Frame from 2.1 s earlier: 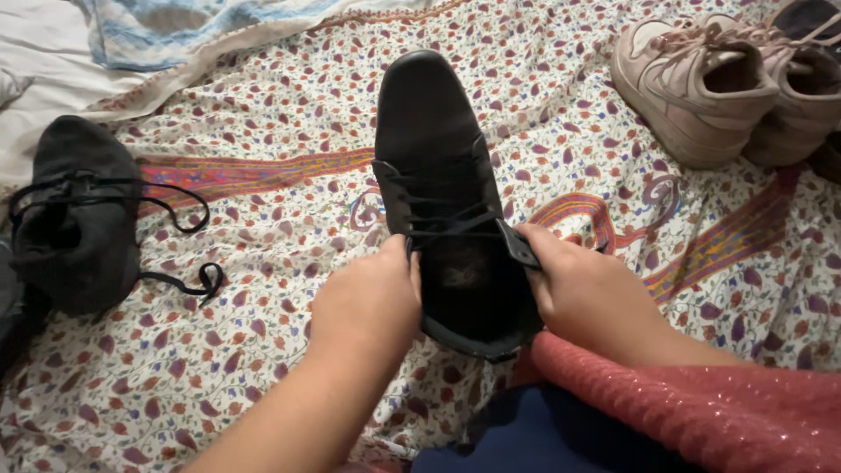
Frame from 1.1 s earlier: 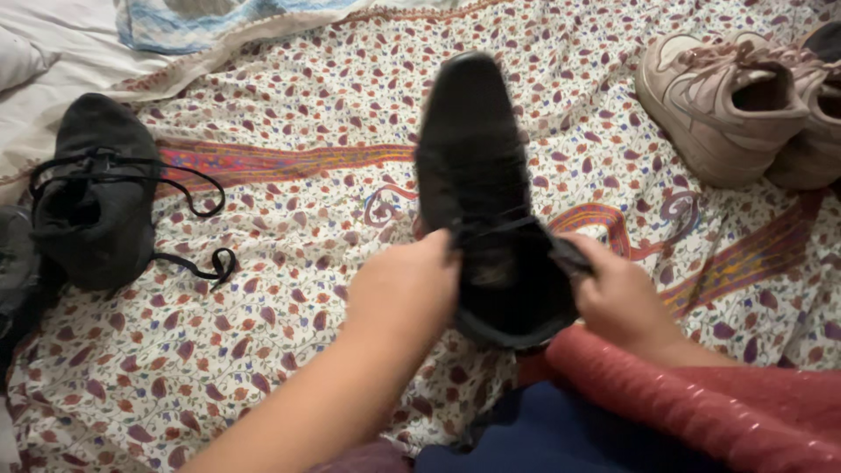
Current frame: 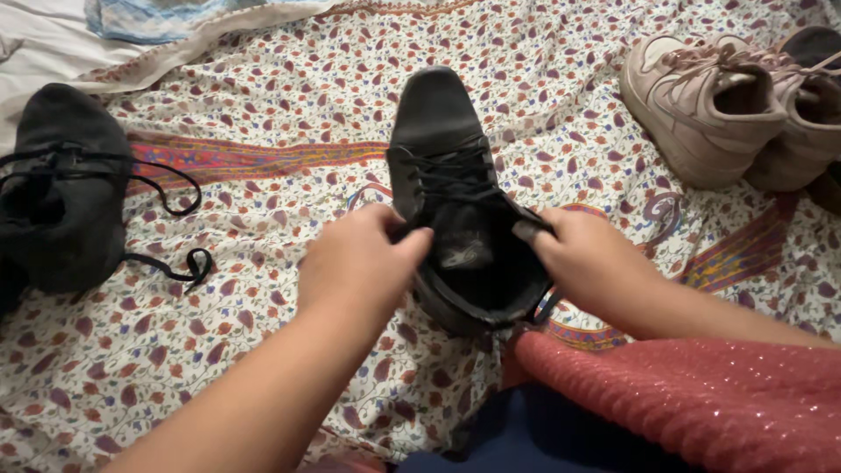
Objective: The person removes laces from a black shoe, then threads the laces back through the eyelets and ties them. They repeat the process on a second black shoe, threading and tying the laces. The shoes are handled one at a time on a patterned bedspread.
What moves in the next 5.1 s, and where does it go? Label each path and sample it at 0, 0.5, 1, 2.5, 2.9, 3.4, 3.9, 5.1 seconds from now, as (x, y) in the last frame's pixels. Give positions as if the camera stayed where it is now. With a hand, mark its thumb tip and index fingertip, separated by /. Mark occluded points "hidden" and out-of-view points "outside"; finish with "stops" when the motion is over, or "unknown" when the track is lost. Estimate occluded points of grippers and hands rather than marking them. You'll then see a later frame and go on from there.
black leather ankle boot: (460, 208) (484, 269) (478, 268) (485, 277) (490, 281) (490, 281) (483, 271) (471, 279)
black shoelace: (455, 181) (463, 228) (466, 224) (524, 203) (507, 166) (507, 198) (471, 222) (443, 248)
left hand: (420, 235)/(399, 232) (369, 247)/(370, 250) (423, 249)/(415, 248) (447, 221)/(414, 202) (501, 193)/(512, 232) (459, 212)/(462, 237) (459, 270)/(416, 255) (426, 273)/(441, 256)
right hand: (534, 237)/(536, 245) (523, 240)/(542, 248) (526, 240)/(532, 249) (576, 158)/(548, 128) (529, 170)/(521, 163) (543, 201)/(551, 158) (487, 194)/(475, 194) (451, 266)/(458, 252)

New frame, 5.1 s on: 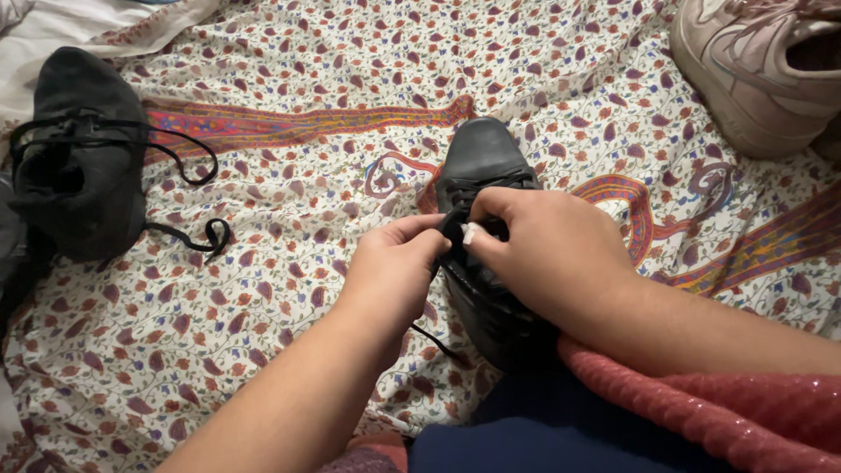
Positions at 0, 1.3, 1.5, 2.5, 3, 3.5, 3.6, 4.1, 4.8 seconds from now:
black leather ankle boot: (489, 250) (497, 243) (499, 239) (507, 243) (505, 242) (504, 247) (506, 247) (508, 244) (518, 241)
black shoelace: (460, 217) (445, 203) (442, 202) (493, 195) (466, 210) (476, 205) (478, 202) (477, 224) (489, 195)
left hand: (442, 243)/(458, 226) (316, 204)/(344, 205) (297, 209)/(319, 204) (475, 221)/(463, 222) (397, 242)/(396, 265) (424, 250)/(430, 263) (386, 205)/(400, 213) (450, 320)/(435, 349) (380, 181)/(393, 184)
right hand: (468, 236)/(476, 222) (517, 220)/(523, 194) (528, 216)/(536, 193) (550, 231)/(589, 190) (573, 215)/(601, 195) (579, 217)/(574, 208) (582, 222)/(574, 213) (605, 229)/(598, 212) (585, 226)/(580, 213)

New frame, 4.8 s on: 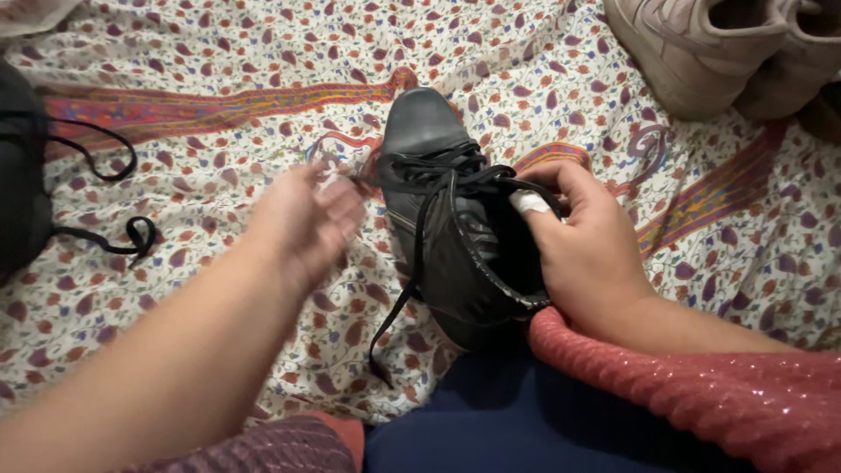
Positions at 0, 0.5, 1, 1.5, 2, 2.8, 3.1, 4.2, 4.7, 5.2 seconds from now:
black leather ankle boot: (460, 221) (463, 225) (487, 231) (480, 236) (482, 232) (476, 238) (478, 239) (481, 229) stops
black shoelace: (431, 177) (422, 181) (438, 163) (437, 158) (459, 160) (453, 161) (455, 159) (442, 162) stops
left hand: (315, 169)/(331, 171) (392, 111)/(408, 101) (466, 213)/(481, 209) (484, 219)/(485, 217) (473, 204)/(472, 206) (479, 194)/(475, 207) (477, 196)/(473, 208) (484, 192)/(476, 205) (486, 198)/(477, 213) (489, 185)/(481, 201)
right hand: (522, 200)/(517, 188) (524, 194)/(518, 182) (536, 192)/(525, 182) (536, 192)/(521, 186) (538, 189)/(520, 182) (510, 200)/(494, 189) (509, 199)/(491, 187) (514, 198)/(489, 186) (523, 196)/(498, 191) (529, 194)/(498, 186)

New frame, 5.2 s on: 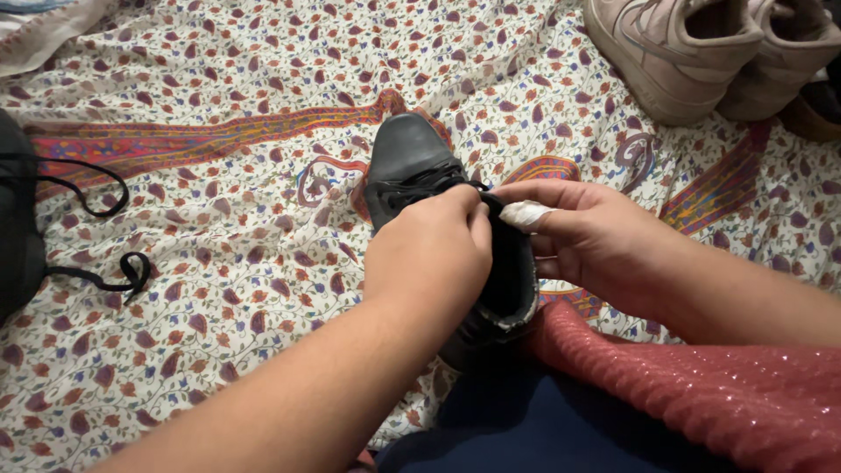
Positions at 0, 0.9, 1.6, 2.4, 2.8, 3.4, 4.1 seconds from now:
black leather ankle boot: (473, 247) (475, 246) (473, 250) (471, 254) (472, 254) (458, 248) (447, 241)
black shoelace: (431, 184) (428, 186) (448, 179) (445, 176) (471, 184) (461, 183) (460, 186)
left hand: (481, 206)/(474, 221) (488, 215)/(476, 230) (477, 198)/(467, 213) (481, 207)/(479, 218) (482, 207)/(477, 223) (431, 185)/(396, 150) (361, 249)/(370, 264)
right hand: (521, 212)/(490, 204) (523, 212)/(489, 201) (514, 199)/(501, 198) (513, 202)/(494, 201) (509, 189)/(491, 199) (543, 180)/(525, 183) (634, 148)/(617, 164)

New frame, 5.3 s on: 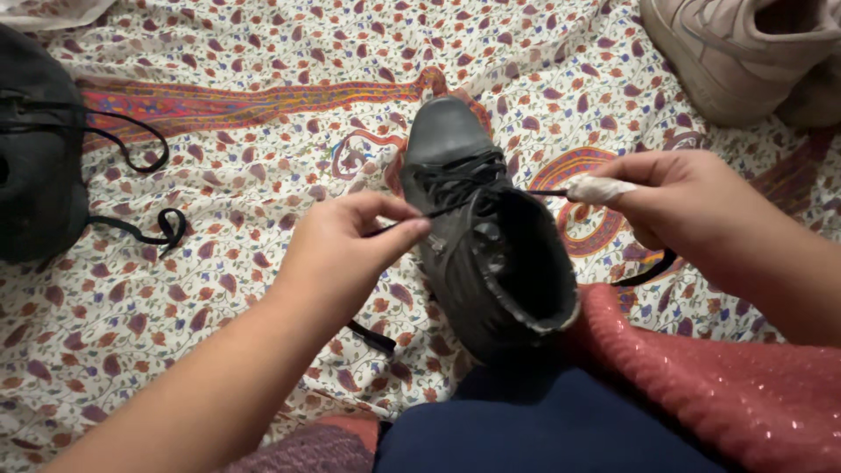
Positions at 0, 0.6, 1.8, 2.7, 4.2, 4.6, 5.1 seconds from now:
black shoelace: (473, 192) (453, 199) (440, 163) (457, 174) (453, 175) (456, 185) (475, 153)
left hand: (428, 225)/(417, 222) (377, 234)/(373, 246) (418, 56)/(418, 59) (413, 207)/(422, 210) (458, 152)/(439, 155) (456, 156)/(438, 182) (453, 152)/(455, 178)
right hand: (580, 183)/(573, 193) (608, 184)/(601, 197) (464, 58)/(436, 85) (497, 177)/(473, 117) (489, 164)/(463, 143) (471, 196)/(466, 173) (578, 56)/(605, 97)

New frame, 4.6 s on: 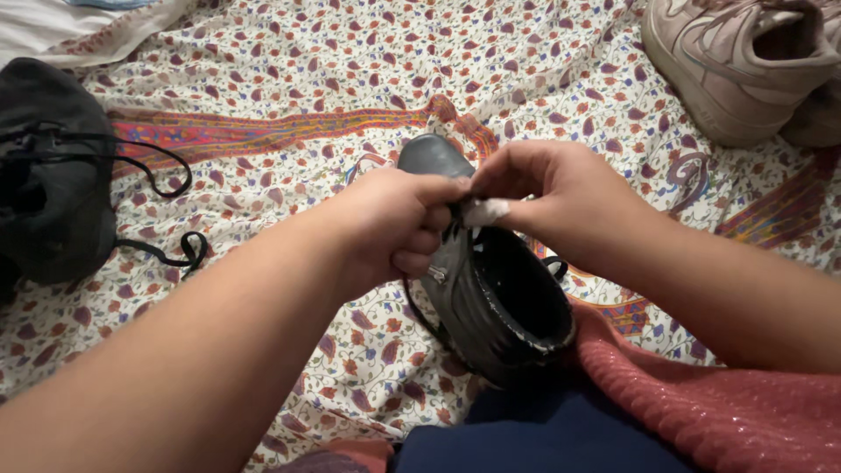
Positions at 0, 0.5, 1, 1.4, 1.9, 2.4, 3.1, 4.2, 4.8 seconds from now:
black shoelace: (465, 208) (483, 177) (469, 217) (465, 208) (470, 212) (454, 213) (457, 207) (456, 207) (488, 196)
left hand: (464, 180)/(447, 205) (462, 177)/(464, 201) (437, 223)/(433, 233) (449, 210)/(439, 213) (454, 211)/(437, 234) (464, 188)/(474, 214) (446, 193)/(456, 203) (452, 179)/(440, 196) (475, 190)/(476, 210)
right hand: (480, 217)/(475, 195) (579, 86)/(606, 124) (610, 205)/(603, 223) (489, 226)/(473, 220) (538, 204)/(533, 215) (472, 209)/(458, 189) (478, 205)/(461, 206) (479, 201)/(472, 184) (517, 211)/(517, 199)

